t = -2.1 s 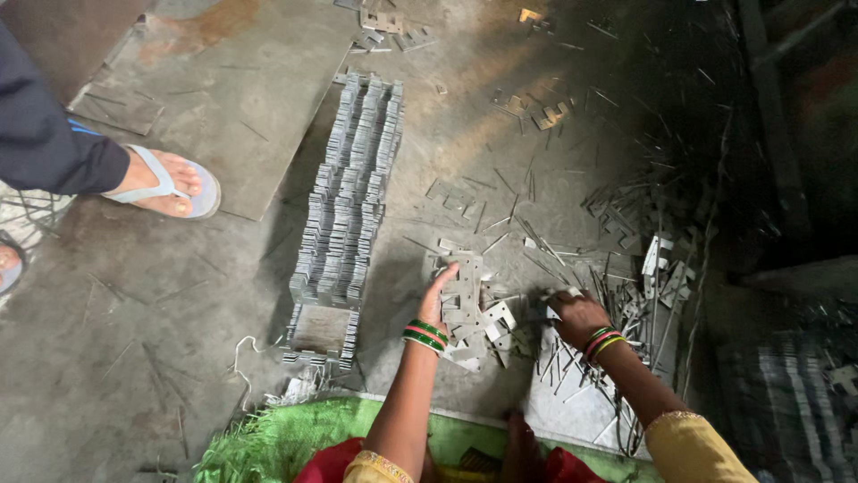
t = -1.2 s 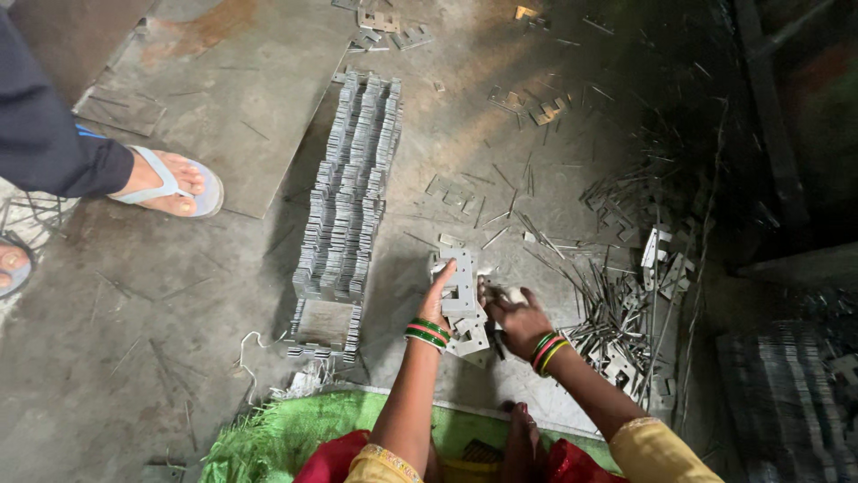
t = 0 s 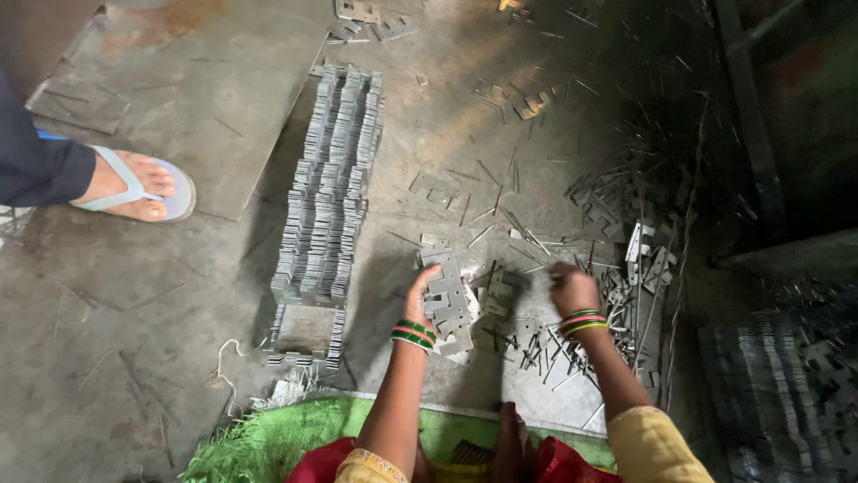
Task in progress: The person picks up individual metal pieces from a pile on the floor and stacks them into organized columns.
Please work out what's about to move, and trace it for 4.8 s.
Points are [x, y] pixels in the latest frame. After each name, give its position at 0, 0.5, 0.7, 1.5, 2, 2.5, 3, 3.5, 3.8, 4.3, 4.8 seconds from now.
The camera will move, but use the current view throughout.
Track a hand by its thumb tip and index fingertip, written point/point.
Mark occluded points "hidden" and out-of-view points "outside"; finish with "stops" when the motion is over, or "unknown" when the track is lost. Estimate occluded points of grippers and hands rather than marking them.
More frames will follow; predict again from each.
stack of notched metal hinge plates: [445, 288] [449, 290] [452, 295] [438, 292] [422, 295] [432, 297] [428, 292] [420, 299] stops
notched metal hinge plate: hidden hidden hidden hidden hidden [471, 301] [468, 284] hidden hidden hidden hidden
notched metal hinge plate: hidden hidden hidden hidden hidden hidden hidden [473, 294] [453, 270] hidden hidden
left hand: [436, 269]/[450, 271] [442, 270]/[455, 275] [445, 273]/[460, 276] [434, 269]/[452, 276] [414, 267]/[431, 269] [423, 266]/[440, 268] [413, 266]/[434, 268] [392, 262]/[426, 270] stops
right hand: [560, 284]/[552, 272] [553, 313]/[553, 302] [530, 350]/[532, 328] [528, 307]/[524, 290] [462, 313]/[459, 279] [475, 313]/[480, 303] [501, 293]/[492, 275] [491, 298]/[490, 285] [474, 299]/[476, 280] [476, 312]/[479, 294] [479, 321]/[474, 296]

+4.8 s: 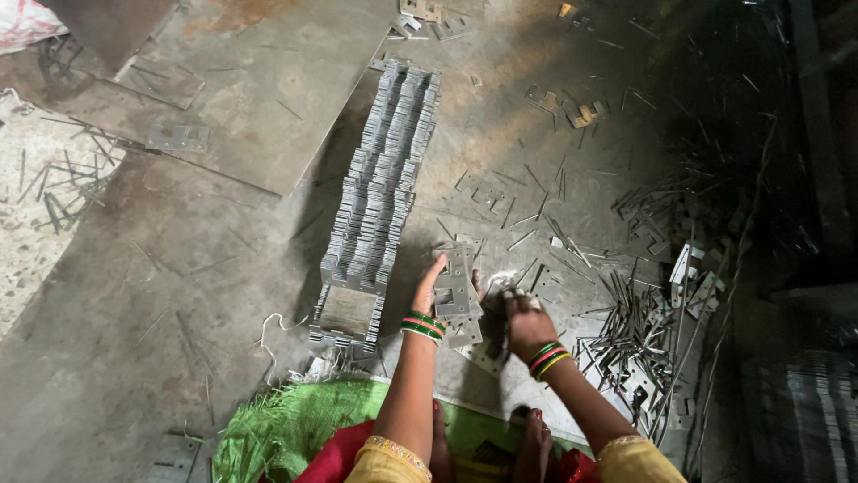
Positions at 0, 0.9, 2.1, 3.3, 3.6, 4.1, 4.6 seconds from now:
notched metal hinge plate: [499, 306] [474, 260] hidden hidden hidden hidden hidden
notched metal hinge plate: hidden hidden hidden [582, 281] [576, 278] [558, 281] [518, 269]
right hand: [512, 319]/[509, 293] [490, 285]/[477, 265] [546, 319]/[559, 286] [578, 297]/[590, 272] [572, 293]/[581, 269] [563, 298]/[581, 275] [548, 282]/[553, 256]

